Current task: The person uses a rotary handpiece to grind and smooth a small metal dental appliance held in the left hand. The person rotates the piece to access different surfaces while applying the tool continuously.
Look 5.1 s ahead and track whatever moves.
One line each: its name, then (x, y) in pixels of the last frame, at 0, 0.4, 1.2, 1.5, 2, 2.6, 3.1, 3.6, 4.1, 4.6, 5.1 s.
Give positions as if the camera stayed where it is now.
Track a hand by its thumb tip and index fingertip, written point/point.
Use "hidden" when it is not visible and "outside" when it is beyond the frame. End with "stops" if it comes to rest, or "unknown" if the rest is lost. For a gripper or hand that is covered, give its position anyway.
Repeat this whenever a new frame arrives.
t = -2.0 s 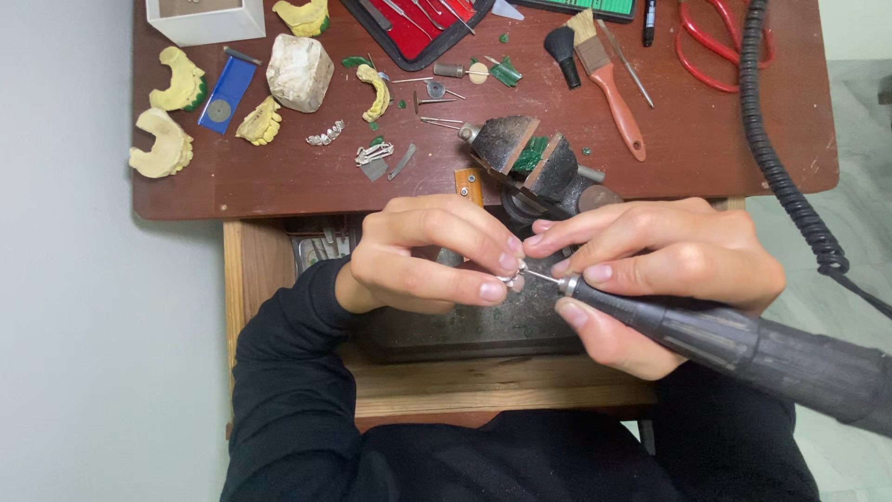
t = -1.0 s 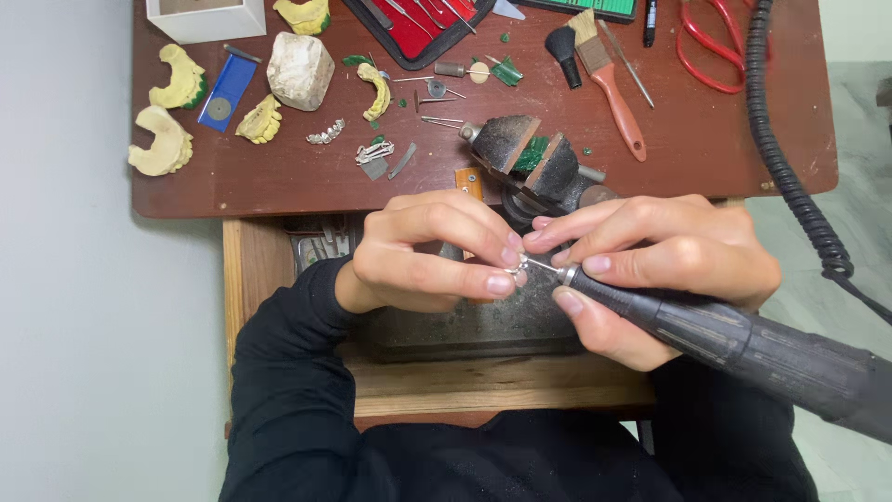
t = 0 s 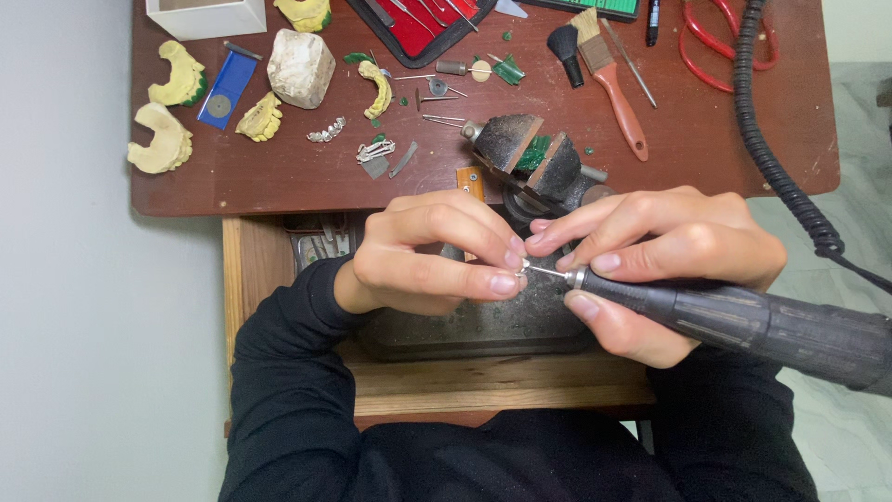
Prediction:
black rotary handpiece: (734, 319) (732, 337) (739, 333) (743, 319) (735, 329) (735, 347) (737, 334) (743, 334) (743, 334) (739, 326) (739, 334)
left hand: (504, 284)/(512, 283) (507, 281)/(509, 282) (511, 287)/(513, 287) (513, 286)/(510, 289) (511, 289)/(516, 291) (516, 291)/(515, 294) (515, 293)/(513, 296) (505, 287)/(513, 302) (503, 286)/(511, 297) (511, 283)/(509, 286) (509, 282)/(510, 286)
right hand: (570, 298)/(604, 270) (562, 296)/(595, 277) (568, 299)/(602, 282) (588, 294)/(616, 273) (567, 300)/(597, 281) (564, 299)/(601, 282) (573, 290)/(602, 273) (575, 297)/(608, 278) stops

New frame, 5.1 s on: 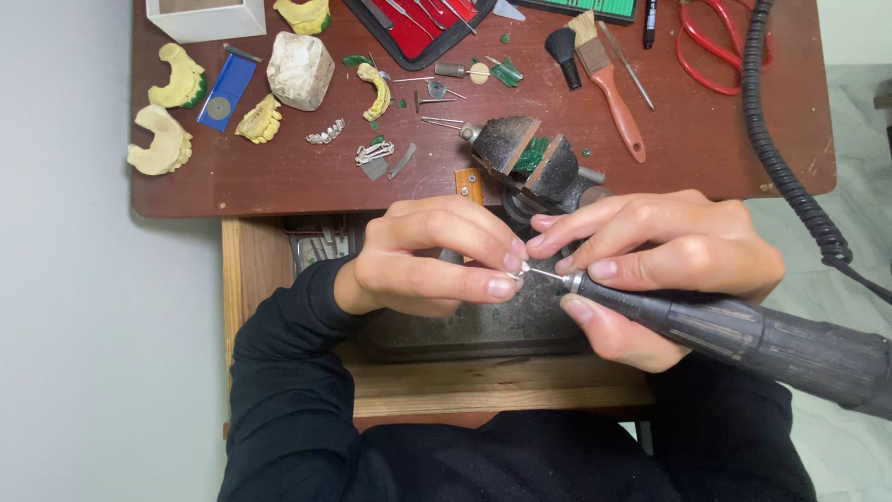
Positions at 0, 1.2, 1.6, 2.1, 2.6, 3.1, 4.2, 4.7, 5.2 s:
black rotary handpiece: (736, 333) (730, 339) (729, 346) (745, 323) (737, 322) (729, 335) (720, 347) (731, 319) (732, 326)
right hand: (568, 299)/(604, 282) (568, 296)/(603, 275) (565, 295)/(602, 276) (588, 295)/(619, 277) (572, 293)/(606, 273) (561, 297)/(591, 278) (551, 297)/(590, 281) (566, 290)/(598, 269) (563, 298)/(600, 277)

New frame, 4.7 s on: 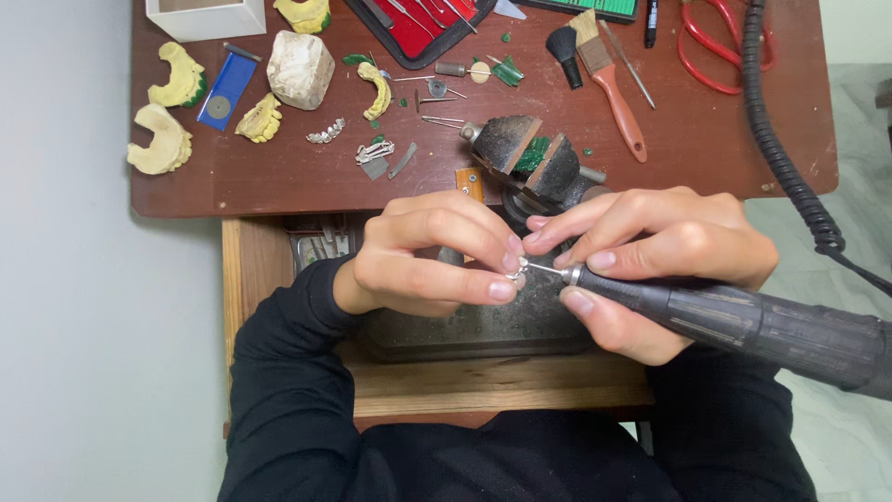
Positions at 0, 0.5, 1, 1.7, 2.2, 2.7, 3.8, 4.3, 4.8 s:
black rotary handpiece: (733, 321) (733, 327) (744, 315) (734, 325) (749, 313) (739, 330) (752, 339) (735, 351) (736, 349)
small silver dental appliance: (519, 271) (518, 272) (517, 273) (517, 273) (518, 281) stops
left hand: (506, 284)/(508, 289) (503, 287)/(506, 293) (505, 288)/(508, 294) (504, 288)/(508, 293) (505, 302)/(508, 308) (502, 297)/(509, 312) (496, 311)/(503, 321) stops
right hand: (567, 291)/(599, 270) (564, 299)/(601, 277) (584, 293)/(617, 272) (569, 295)/(602, 274) (598, 295)/(628, 271) (576, 295)/(611, 275) (592, 299)/(625, 279) (571, 309)/(607, 291) (574, 306)/(610, 288)

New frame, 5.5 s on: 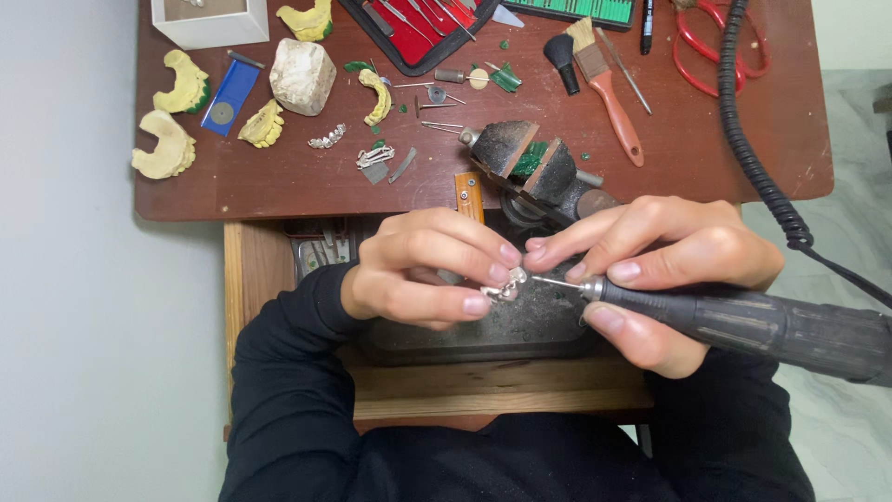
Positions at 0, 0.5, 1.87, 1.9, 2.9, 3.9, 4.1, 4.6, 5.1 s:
black rotary handpiece: (748, 323) (730, 349) (719, 351) (719, 351) (728, 357) (717, 354) (713, 358) (738, 334) (732, 325)
small silver dental appliance: (506, 286) (500, 272) (503, 270) (503, 270) (509, 271) (519, 262) (519, 262) (512, 268) (511, 269)
left hand: (472, 306)/(481, 305) (484, 277)/(470, 276) (485, 283)/(479, 282) (486, 286)/(479, 283) (494, 267)/(488, 270) (505, 262)/(508, 264) (504, 260)/(505, 265) (509, 272)/(495, 254) (510, 278)/(495, 252)
right hand: (596, 302)/(632, 280) (566, 311)/(605, 290) (554, 302)/(596, 282) (554, 303)/(597, 283) (571, 303)/(606, 283) (559, 287)/(592, 276) (556, 294)/(590, 280) (578, 294)/(614, 277) (569, 295)/(603, 270)

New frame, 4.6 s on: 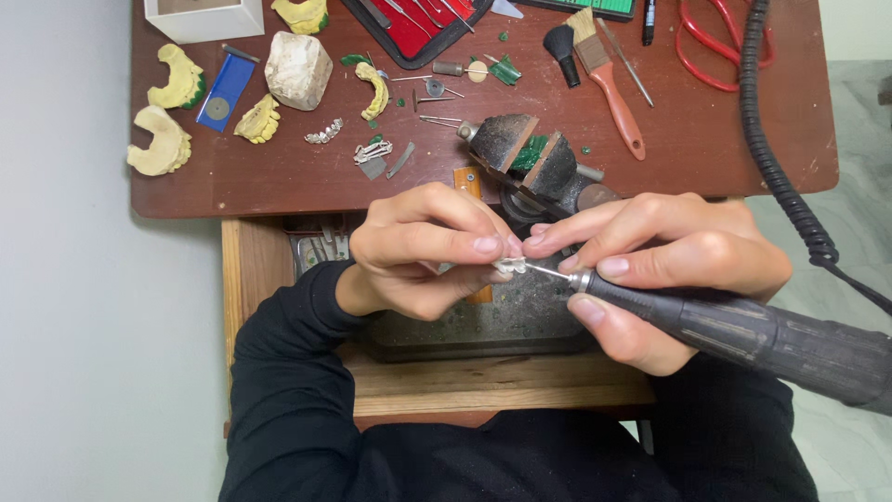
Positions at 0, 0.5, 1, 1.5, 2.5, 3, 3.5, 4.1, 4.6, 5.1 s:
small silver dental appliance: (510, 265) (510, 266) (509, 265) (508, 264) (508, 264) (509, 265) (508, 265) (509, 266) (509, 257) (471, 224)
left hand: (508, 268)/(493, 250) (509, 274)/(493, 249) (511, 273)/(490, 250) (511, 275)/(491, 248) (509, 274)/(489, 248) (508, 276)/(489, 249) (510, 276)/(490, 250) (510, 276)/(490, 250) (499, 270)/(481, 253) (460, 226)/(448, 210)

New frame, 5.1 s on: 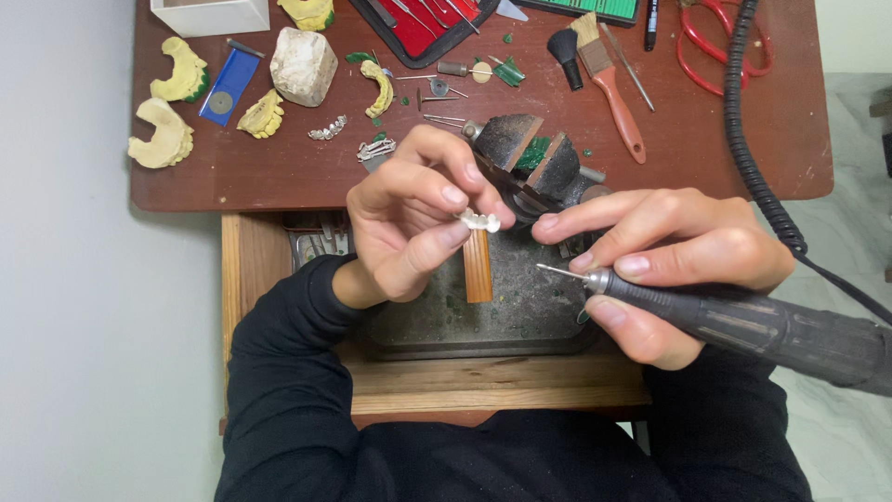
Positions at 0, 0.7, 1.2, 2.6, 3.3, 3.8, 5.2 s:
black rotary handpiece: (750, 325) (734, 353) (724, 353) (739, 346) (728, 355) stops
small silver dental appliance: (479, 220) (508, 245) (512, 257) (512, 266) stops
left hand: (468, 223)/(458, 206) (513, 281)/(494, 241) (512, 283)/(500, 260) (509, 291)/(500, 274) (509, 291)/(503, 284) (510, 291)/(506, 281) (520, 290)/(505, 278)
right hand: (597, 297)/(636, 274) (573, 299)/(614, 279) (559, 303)/(601, 287) (578, 306)/(615, 287) (566, 308)/(601, 289) (578, 298)/(614, 286) (573, 298)/(608, 286)

